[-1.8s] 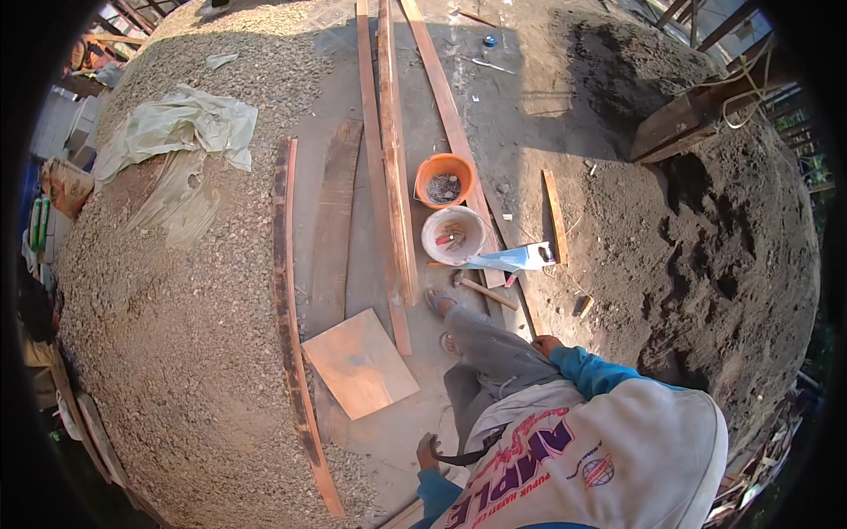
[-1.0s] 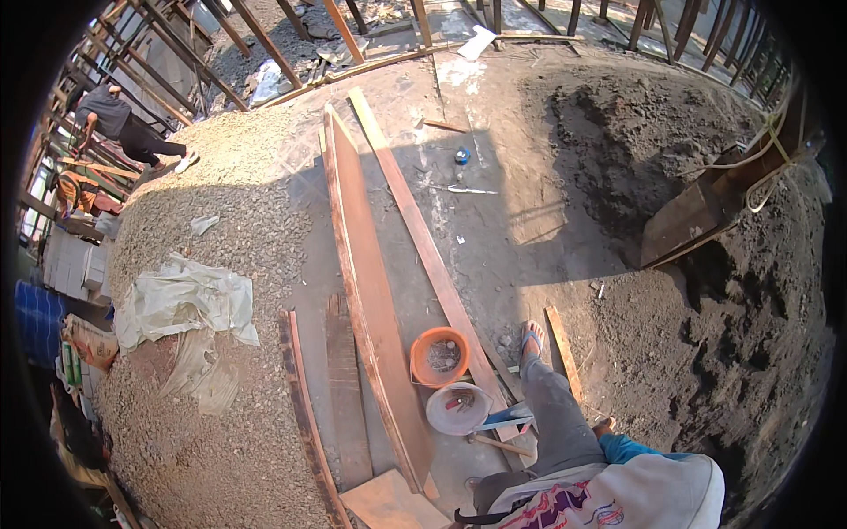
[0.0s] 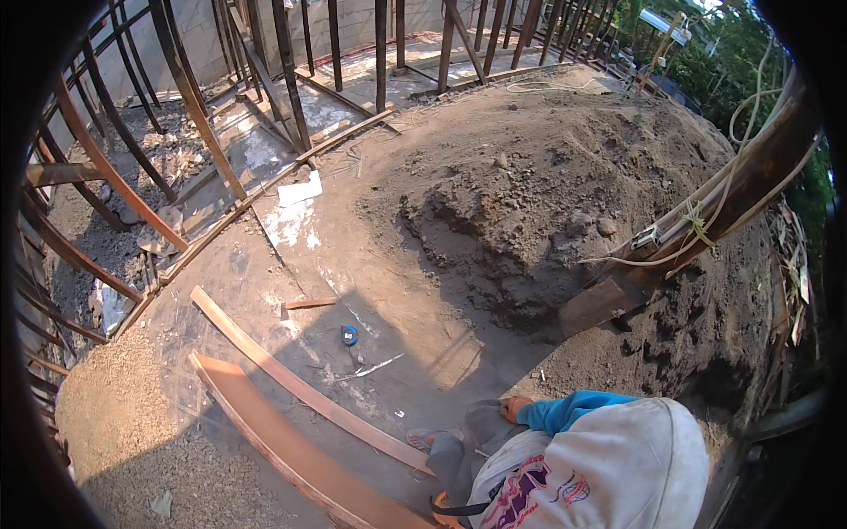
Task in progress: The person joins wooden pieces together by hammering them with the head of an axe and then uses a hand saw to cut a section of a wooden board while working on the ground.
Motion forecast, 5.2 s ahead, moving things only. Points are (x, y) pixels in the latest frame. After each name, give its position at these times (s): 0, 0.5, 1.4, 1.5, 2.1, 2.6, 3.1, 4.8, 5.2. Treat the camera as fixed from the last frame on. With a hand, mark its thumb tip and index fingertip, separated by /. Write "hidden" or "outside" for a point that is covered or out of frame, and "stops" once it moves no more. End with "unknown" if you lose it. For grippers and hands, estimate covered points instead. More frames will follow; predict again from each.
axe with wooden handle: (307, 304) (307, 304) (301, 307) (298, 303) (318, 436) (374, 521) hidden hidden hidden
left hand: (394, 487)/(395, 484) (382, 393)/(381, 391) (382, 263)/(368, 276) (374, 261)/(357, 275) (428, 427)/(432, 426) (559, 378)/(562, 372) (524, 347)/(518, 343) (640, 505)/(637, 504) (644, 489)/(643, 481)
right hand: (499, 411)/(503, 407) (426, 340)/(429, 338) (334, 309)/(330, 298) (329, 305)/(331, 296) (369, 402)/(365, 397) (378, 494)/(377, 487) (368, 389)/(355, 385) (564, 524)/(556, 525) (577, 498)/(570, 497)

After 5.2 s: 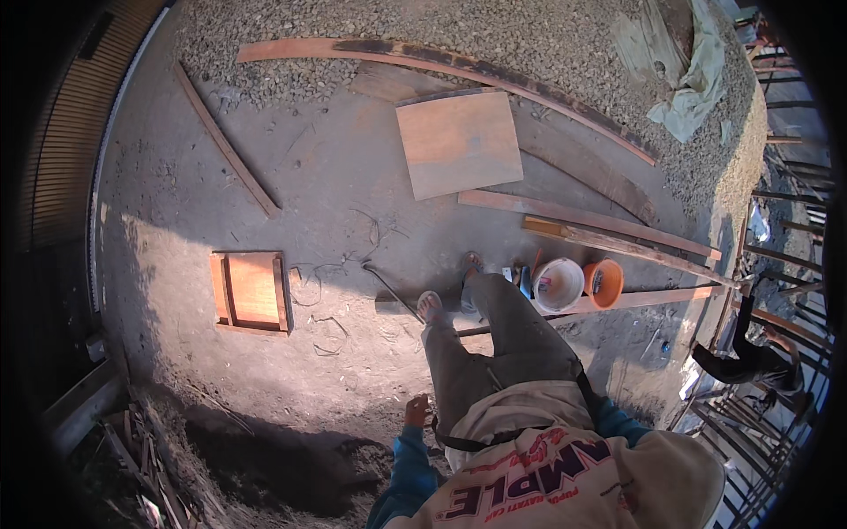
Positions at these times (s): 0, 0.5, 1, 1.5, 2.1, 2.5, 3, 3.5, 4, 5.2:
axe with wooden handle: hidden (578, 270) (526, 226) (556, 233) (524, 222) (526, 212) (506, 210) (499, 214) (487, 179) (485, 160)
square plywood panel with batten: (459, 143) (459, 143) (459, 143) (459, 141) (451, 133) (403, 151) (416, 159) (461, 169) (445, 163) (436, 164)
left hand: (422, 394)/(421, 397) (416, 403)/(412, 411) (411, 165)/(397, 150) (393, 121)/(396, 121) (389, 109)/(382, 107) (305, 155)/(303, 148) (310, 152)/(311, 137) (417, 153)/(402, 119) (379, 161)/(366, 133) (386, 161)/(379, 133)
right hand: (574, 376)/(580, 374) (570, 290)/(570, 295) (520, 242)/(519, 247) (534, 255)/(534, 259) (512, 248)/(512, 251) (513, 234)/(513, 236) (495, 228)/(496, 231) (491, 227)/(490, 230) (480, 212)/(486, 208) (471, 185)/(476, 182)

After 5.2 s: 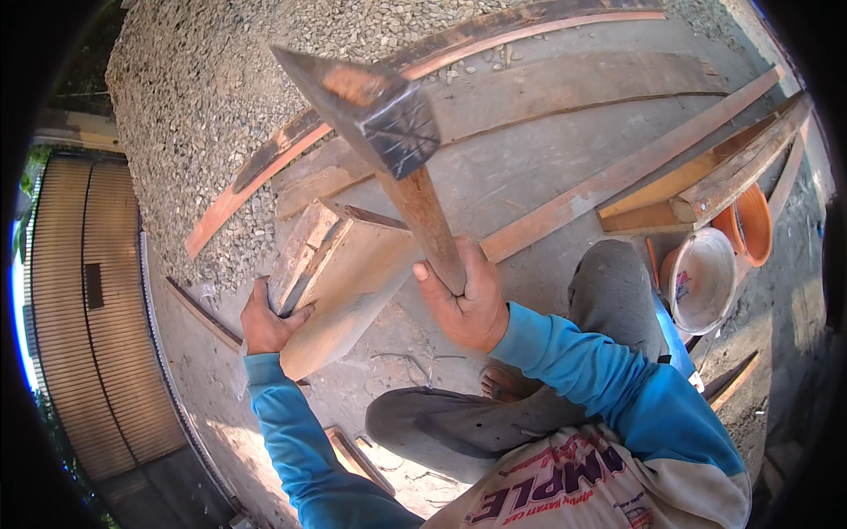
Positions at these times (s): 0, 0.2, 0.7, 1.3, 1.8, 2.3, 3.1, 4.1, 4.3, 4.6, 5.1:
axe with wooden handle: (416, 201) (443, 245) (440, 246) (414, 187) (440, 178) (424, 204) (501, 222) (417, 252) (425, 220) (455, 252) (409, 255)
square plywood panel with batten: (344, 280) (350, 281) (345, 280) (348, 282) (350, 282) (351, 280) (356, 282) (352, 282) (350, 281) (355, 280) (359, 289)
left hand: (310, 307)/(273, 279) (311, 302)/(275, 274) (311, 306)/(274, 275) (309, 314)/(272, 282) (309, 313)/(273, 281) (312, 314)/(277, 282) (317, 318)/(280, 289) (321, 311)/(283, 283) (320, 319)/(283, 292) (322, 315)/(285, 287) (323, 324)/(285, 295)
right hand: (424, 275)/(435, 257) (450, 274)/(461, 267) (455, 280)/(466, 272) (433, 263)/(441, 259) (429, 265)/(438, 266) (429, 275)/(436, 274) (434, 283)/(442, 282) (449, 288)/(456, 286) (452, 277)/(458, 278) (457, 284)/(465, 288) (442, 304)/(452, 305)

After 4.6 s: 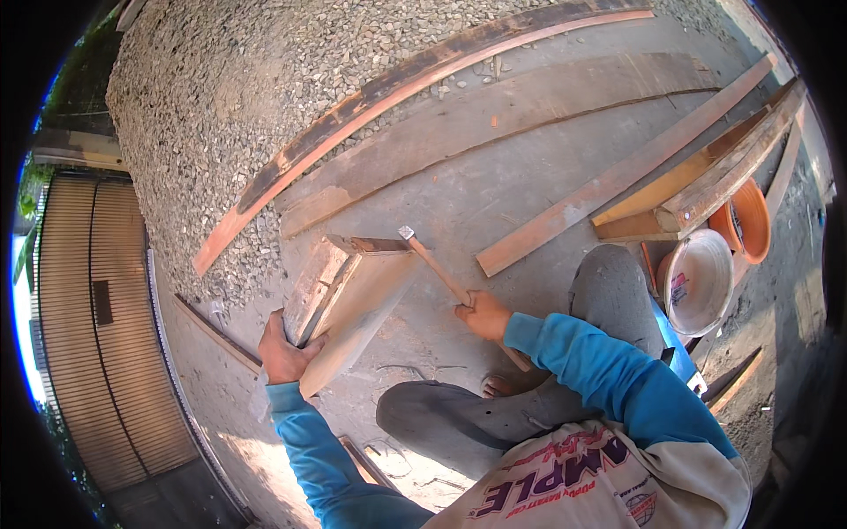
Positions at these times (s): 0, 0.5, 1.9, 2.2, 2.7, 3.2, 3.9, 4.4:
axe with wooden handle: (442, 272) (398, 279) (418, 253) (424, 274) (448, 288) (420, 252) (427, 268) (464, 278)
right hand: (445, 303)/(453, 306) (430, 324)/(441, 324) (443, 310)/(454, 316) (446, 318)/(455, 323) (461, 319)/(468, 325) (446, 311)/(457, 318) (441, 303)/(453, 310) (465, 314)/(473, 316)

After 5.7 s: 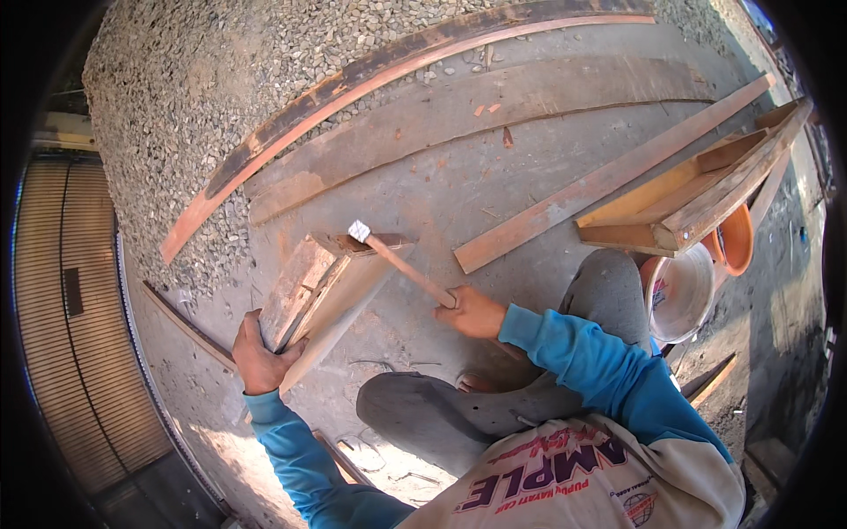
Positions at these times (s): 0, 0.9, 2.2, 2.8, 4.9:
axe with wooden handle: (404, 267) (407, 268) (420, 169) (407, 236) (423, 257)
left hand: (300, 344)/(261, 315) (299, 343)/(259, 313) (291, 331)/(251, 295) (322, 295)/(277, 256) (320, 290)/(281, 259)
right hand: (432, 296)/(442, 305) (434, 309)/(441, 314) (454, 217)/(469, 203) (441, 286)/(446, 272) (436, 291)/(442, 284)

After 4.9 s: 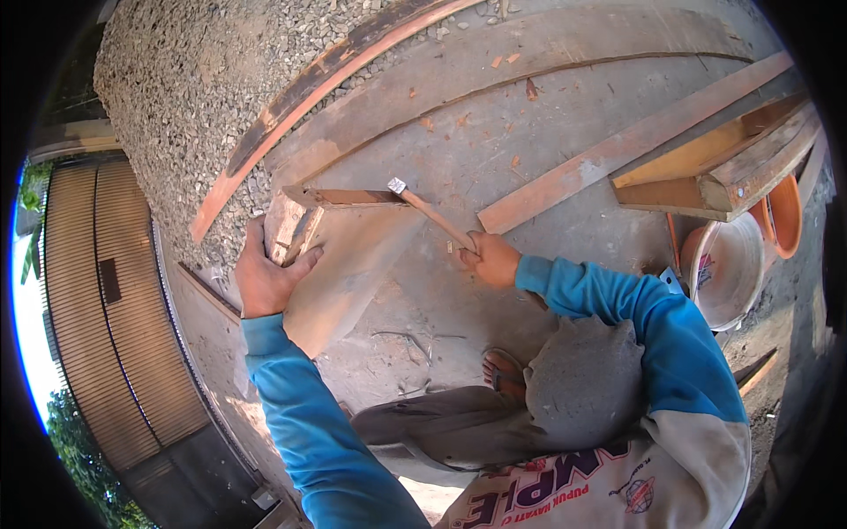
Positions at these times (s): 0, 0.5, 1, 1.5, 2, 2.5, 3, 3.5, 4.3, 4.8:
axe with wooden handle: (438, 220) (454, 226) (407, 223) (445, 224) (460, 228) (456, 219) (414, 208) (408, 219) (427, 230) (466, 223)
square plywood panel with batten: (341, 262) (340, 266) (341, 266) (344, 264) (349, 260) (346, 265) (342, 265) (339, 269) (344, 266) (313, 302)
left hand: (316, 256)/(274, 225) (315, 264)/(271, 232) (318, 264)/(272, 231) (322, 267)/(275, 233) (329, 272)/(282, 236) (326, 276)/(280, 241) (327, 286)/(280, 251) (327, 286)/(276, 251) (339, 283)/(290, 247) (340, 276)/(293, 240)
right hand: (452, 257)/(461, 250) (458, 260)/(465, 262) (436, 264)/(446, 264) (461, 252)/(465, 254) (473, 265)/(479, 270) (469, 261)/(480, 269) (440, 258)/(451, 265) (441, 253)/(447, 255) (461, 269)/(472, 277) (479, 263)/(499, 270)

